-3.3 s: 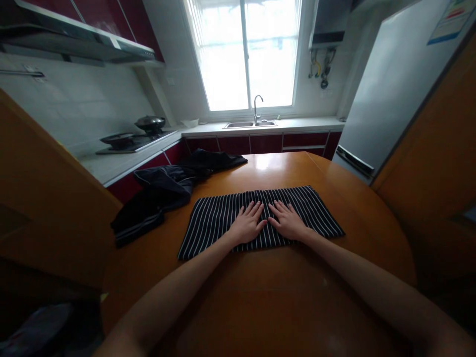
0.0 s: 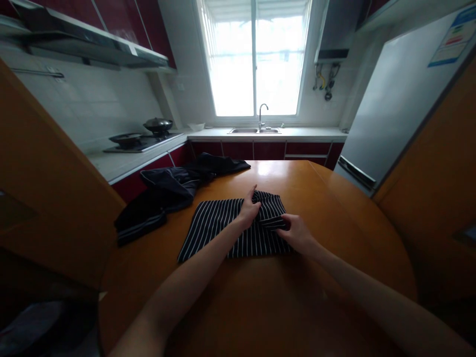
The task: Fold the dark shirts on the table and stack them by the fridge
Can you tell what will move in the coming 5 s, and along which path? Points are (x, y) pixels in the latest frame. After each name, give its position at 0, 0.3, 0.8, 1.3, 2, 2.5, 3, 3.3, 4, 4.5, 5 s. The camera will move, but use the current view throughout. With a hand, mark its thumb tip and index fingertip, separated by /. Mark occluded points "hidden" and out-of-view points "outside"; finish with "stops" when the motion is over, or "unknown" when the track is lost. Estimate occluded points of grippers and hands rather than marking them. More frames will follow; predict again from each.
black shirt with white stripes: (242, 228) (239, 222) (226, 225) (219, 228) (220, 228) (220, 228) (220, 228) (220, 228) (226, 230) stops
left hand: (260, 204)/(257, 183) (252, 188)/(250, 170) (213, 209)/(210, 192) (205, 208)/(204, 192) (228, 215)/(230, 203) (222, 216)/(221, 207) (220, 215)/(220, 206) (248, 229)/(248, 213) (202, 207)/(201, 206) (204, 207)/(202, 207) (224, 217)/(223, 202)
right hand: (277, 229)/(274, 224) (254, 224)/(245, 219) (204, 251)/(199, 251) (195, 252)/(190, 253) (236, 205)/(234, 197) (247, 201)/(253, 194) (238, 252)/(235, 230) (248, 204)/(244, 194) (253, 195)/(250, 191) (248, 200)/(247, 195) (240, 210)/(237, 200)

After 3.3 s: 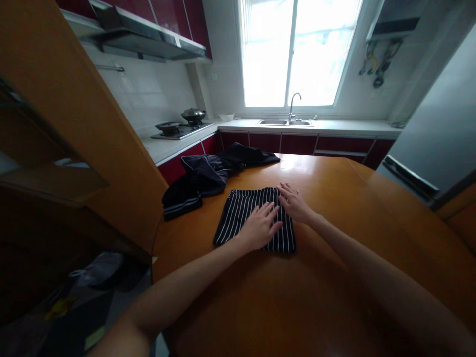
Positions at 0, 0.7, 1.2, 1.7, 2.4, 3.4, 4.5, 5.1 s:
black shirt with white stripes: (254, 216) (256, 220) (256, 220) (258, 219) (258, 219) (258, 219) (255, 215) (314, 182)
left hand: (280, 223)/(280, 207) (233, 195)/(231, 194) (234, 195)/(232, 195) (254, 207)/(254, 193) (243, 203)/(241, 195) (242, 205)/(240, 193) (285, 251)/(296, 245) (304, 209)/(313, 208)
right hand: (279, 198)/(275, 188) (284, 189)/(280, 185) (279, 194)/(277, 188) (271, 202)/(268, 192) (286, 192)/(285, 187) (237, 241)/(227, 231) (276, 194)/(281, 191) (338, 184)/(344, 184)

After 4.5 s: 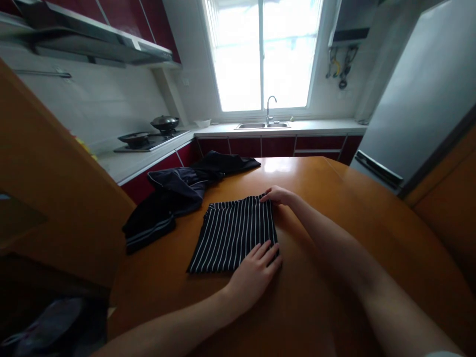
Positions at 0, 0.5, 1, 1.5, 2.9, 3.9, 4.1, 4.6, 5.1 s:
black shirt with white stripes: (237, 232) (295, 186) (350, 184) (351, 184) (357, 185) stops
gray-blue polo shirt: (178, 183) (178, 183) (178, 183) (178, 183) (178, 183) (178, 183) (178, 183) (186, 186) (202, 184)
left hand: (272, 268)/(283, 259) (288, 216)/(298, 214) (332, 206)/(338, 201) (337, 200)/(341, 201) (336, 203)/(339, 205) (238, 210)/(245, 208) (239, 210)/(245, 209) (169, 174)/(160, 172) (218, 190)/(224, 186)
right hand: (259, 203)/(264, 199) (318, 185)/(324, 184) (378, 193)/(388, 194) (380, 190)/(390, 191) (342, 195)/(345, 186) (283, 210)/(282, 204) stops

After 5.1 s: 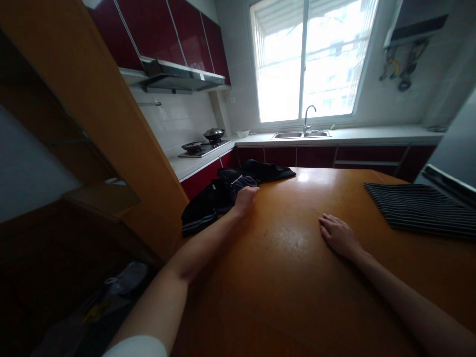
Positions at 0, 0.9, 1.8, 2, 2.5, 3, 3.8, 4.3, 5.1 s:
gray-blue polo shirt: (241, 186) (250, 197) (266, 216) (291, 233) (307, 260) (310, 254) (320, 257) (324, 257) (322, 253)
left hand: (254, 193)/(260, 191) (234, 197)/(234, 183) (234, 193)/(235, 184) (234, 193)/(236, 183) (263, 231)/(263, 218) (287, 214)/(291, 206) (278, 250)/(274, 252) (295, 277)/(291, 286) (278, 268)/(276, 253)
right hand: (322, 226)/(319, 219) (279, 202)/(273, 198) (324, 234)/(317, 236) (358, 273)/(355, 278) (322, 238)/(316, 233) (331, 243)/(330, 228) (355, 244)/(351, 235) (386, 243)/(384, 238) (390, 251)/(384, 242)

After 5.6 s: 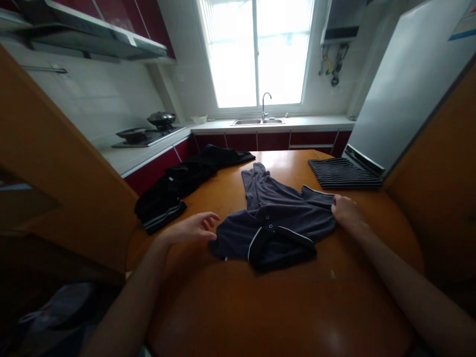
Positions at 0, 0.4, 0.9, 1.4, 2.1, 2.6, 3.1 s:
gray-blue polo shirt: (274, 211) (275, 212) (274, 213) (275, 216) (273, 219) (274, 247) (271, 247)
left hand: (218, 237)/(221, 222) (225, 247)/(223, 241) (209, 238)/(216, 216) (193, 212)/(202, 211) (251, 279)/(261, 269) (239, 244)/(246, 241) (251, 185)/(247, 188)
right hand: (335, 205)/(333, 204) (309, 264)/(299, 245) (311, 254)/(299, 246) (334, 245)/(320, 243) (332, 268)/(315, 266) (304, 243)/(302, 245) (271, 177)/(275, 177)

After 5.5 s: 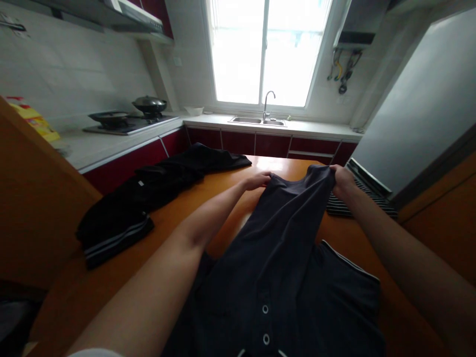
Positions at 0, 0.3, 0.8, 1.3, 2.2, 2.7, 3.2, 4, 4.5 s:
gray-blue polo shirt: (279, 263) (270, 253) (263, 248) (262, 256) (259, 249) (260, 245) (259, 247) (260, 263) (260, 263)
left hand: (275, 182)/(277, 182) (249, 157)/(248, 157) (231, 163)/(232, 159) (218, 192)/(216, 182) (218, 177)/(223, 170) (146, 260)/(145, 249) (147, 295)/(156, 275) outside/(138, 320) outside
right hand: (328, 166)/(330, 167) (319, 165)/(321, 166) (295, 170)/(296, 171) (292, 182)/(292, 178) (293, 180)/(291, 175) (367, 239)/(366, 242) (364, 271)/(366, 266) (386, 312)/(380, 302) outside

